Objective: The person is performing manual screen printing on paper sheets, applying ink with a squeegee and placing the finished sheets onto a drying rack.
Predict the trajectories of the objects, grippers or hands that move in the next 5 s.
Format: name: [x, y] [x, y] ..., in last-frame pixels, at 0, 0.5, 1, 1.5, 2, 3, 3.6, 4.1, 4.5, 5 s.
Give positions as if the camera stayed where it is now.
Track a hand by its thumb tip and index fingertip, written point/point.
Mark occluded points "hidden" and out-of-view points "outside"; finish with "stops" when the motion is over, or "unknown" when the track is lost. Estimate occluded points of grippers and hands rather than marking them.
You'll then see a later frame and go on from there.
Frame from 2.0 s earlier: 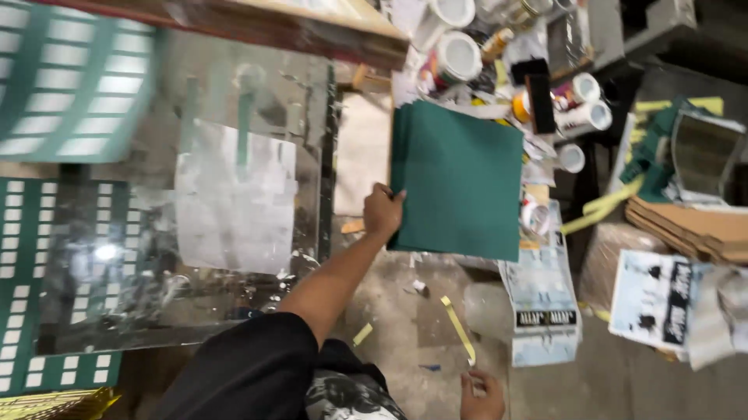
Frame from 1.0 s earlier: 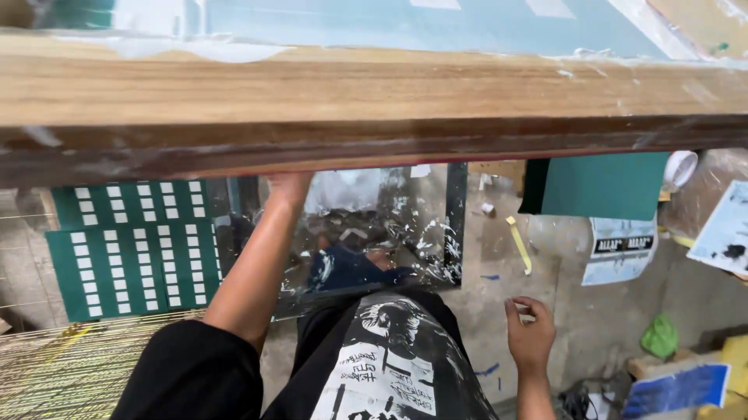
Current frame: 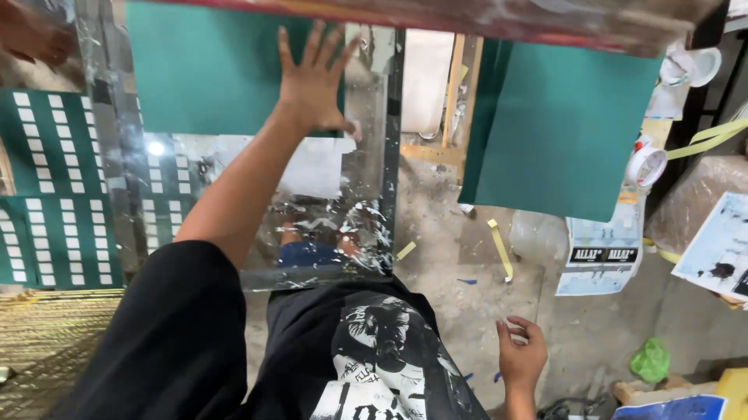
wooden screen printing frame: [467, 18] outside [323, 5] outside [344, 8] [365, 45] [359, 44] [351, 1] outside outside
green paper sheet: [234, 70] outside stops
left hand: [358, 126]/[339, 26] outside/[1, 34] [248, 166]/[170, 132] [250, 161]/[194, 135] [251, 167]/[193, 145] [263, 184]/[203, 169] [259, 176]/[204, 158] [220, 107]/[39, 10] [486, 66]/[451, 65] [444, 139]/[433, 139]
right hand: [502, 322]/[512, 320] [677, 120]/[684, 111] outside outside [366, 50]/[356, 27] [352, 31]/outside outside outside [534, 262]/[534, 261] [499, 293]/[504, 292]

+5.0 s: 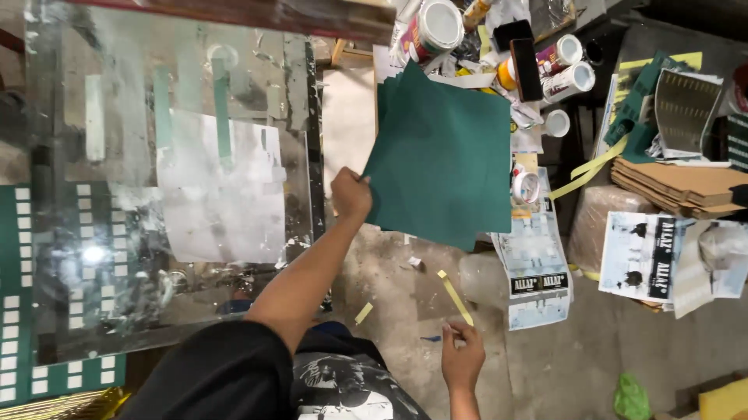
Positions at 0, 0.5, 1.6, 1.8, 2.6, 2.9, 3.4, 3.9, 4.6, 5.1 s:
wooden screen printing frame: [257, 12] [257, 12] [257, 12] [257, 12] [178, 43] [195, 53] [194, 43] [210, 73] [235, 83] [246, 74]
ink-covered squeegee: hidden hidden hidden hidden outside outside outside [112, 175] outside outside
green paper sheet: [438, 157] [58, 146] [81, 118] [87, 57] stops
left hand: [366, 181]/[355, 182] [45, 158]/[29, 147] [244, 182]/[245, 99] [117, 96]/[24, 55] [113, 211]/[23, 183] [126, 210]/[55, 189] [126, 208]/[51, 188] [158, 220]/[49, 203] [148, 225]/[79, 209] [146, 229]/[82, 212]
right hand: [448, 327]/[453, 325] [375, 289]/[379, 284] [390, 320]/[397, 315] [413, 285]/[419, 278] outside outside [228, 44]/[215, 24] [241, 188]/[234, 167] [219, 50]/[211, 14] outside

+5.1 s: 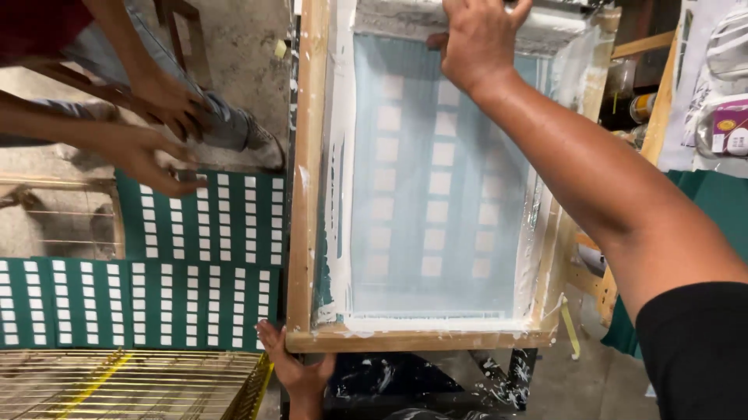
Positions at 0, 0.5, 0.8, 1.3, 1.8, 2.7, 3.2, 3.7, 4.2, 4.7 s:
wooden screen printing frame: [438, 175] [432, 228] [348, 155] [405, 210] [405, 210] [405, 210] [405, 210] [405, 210] [323, 247] [364, 171]
ink-covered squeegee: [467, 23] [438, 110] [438, 110] [438, 110] [438, 110] [438, 110] [438, 110] [438, 110] [438, 110] outside
green paper sheet: hidden hidden hidden [630, 253] [555, 258] [280, 269] [275, 250] [281, 234] [292, 375] [292, 375]
left hand: [327, 341]/[282, 327] outside outside/[16, 412] [586, 277]/[550, 257] [465, 284]/[453, 278] [385, 313]/[392, 259] [395, 290]/[407, 243] [379, 288]/[375, 220] outside [265, 329]/[195, 303]

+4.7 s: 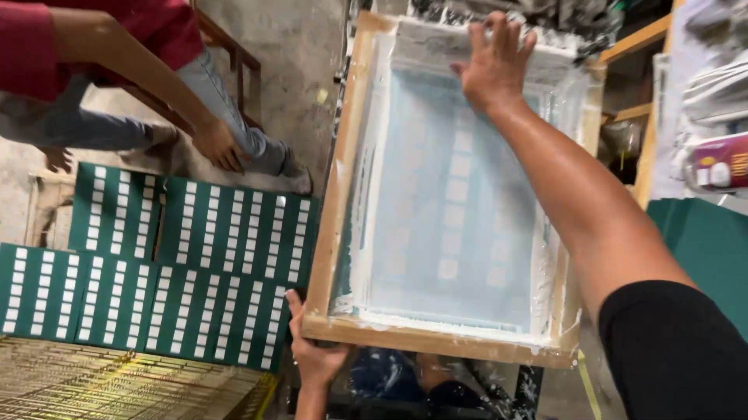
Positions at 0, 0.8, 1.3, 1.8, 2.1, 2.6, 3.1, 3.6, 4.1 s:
wooden screen printing frame: [453, 192] [463, 198] [474, 237] [481, 227] [477, 201] [466, 207] [652, 270] [589, 221] [589, 221]
ink-covered squeegee: [485, 49] [480, 234] [477, 321] [494, 206] [503, 83] [487, 64] hidden hidden hidden
green paper sheet: hidden hidden hidden hidden hidden hidden hidden [661, 254] [412, 229]
left hand: [355, 333]/[300, 301] [361, 325]/[316, 303] [379, 336]/[320, 316] [370, 345]/[324, 329] [370, 348]/[326, 328] [362, 348]/[308, 329] [366, 324]/[360, 302] [584, 270]/[563, 263] [354, 252]/[340, 252]
right hand: [456, 70]/[469, 34] [473, 232]/[469, 220] [457, 336]/[458, 307] [474, 215]/[484, 190] [484, 98]/[494, 68] [511, 71]/[534, 33] [726, 395]/[731, 409] outside outside

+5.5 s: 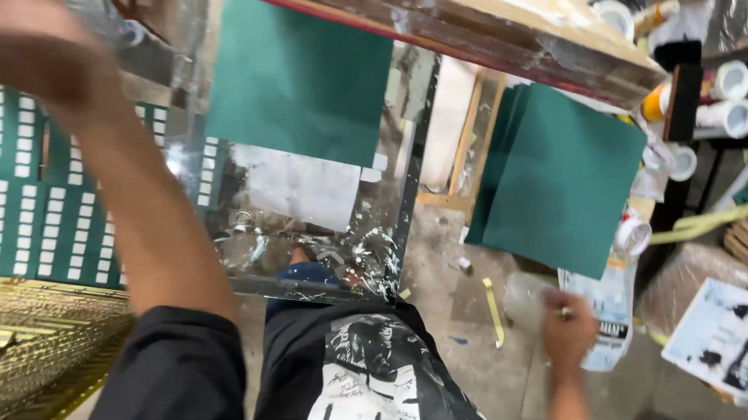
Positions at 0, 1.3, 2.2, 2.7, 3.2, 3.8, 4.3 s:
wooden screen printing frame: [491, 35] [380, 77] [387, 116] [389, 91] [385, 75] outside [345, 52]
ink-covered squeegee: hidden outside [366, 214] outside outside outside hidden
left hand: [85, 14]/outside [280, 215]/[240, 188] [298, 229]/[245, 208] [289, 227]/[249, 205] [289, 222]/[248, 203] [183, 146]/[24, 55] [439, 163]/[410, 151]
right hand: [550, 296]/[550, 296] outside [375, 218]/[375, 191] [394, 56]/[400, 24] outside [631, 88]/[638, 88] [454, 336]/[460, 331]

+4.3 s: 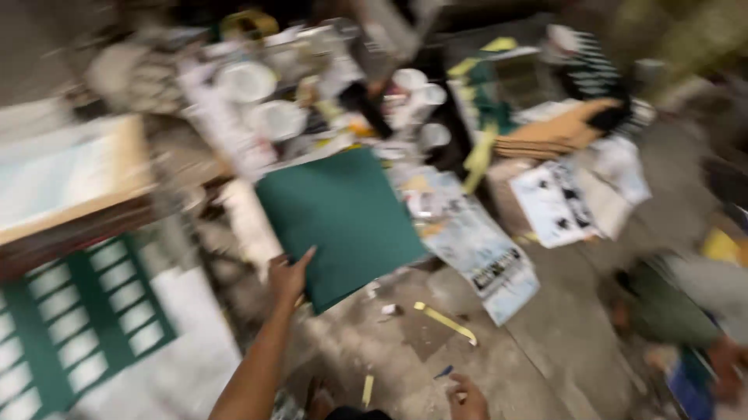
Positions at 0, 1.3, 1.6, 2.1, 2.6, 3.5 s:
wooden screen printing frame: [64, 187] [64, 187] [64, 187] [64, 187] [80, 202] [108, 231]
green paper sheet: [341, 222] [124, 338] [136, 338] [125, 318] [125, 308] hidden
left hand: [308, 254]/[283, 259] [188, 306]/[142, 288] [247, 303]/[237, 267] [237, 297]/[191, 249] unknown
right hand: [451, 388]/[453, 379] outside outside [451, 412]/[455, 398] [353, 163]/[351, 161] [125, 134]/[111, 129]

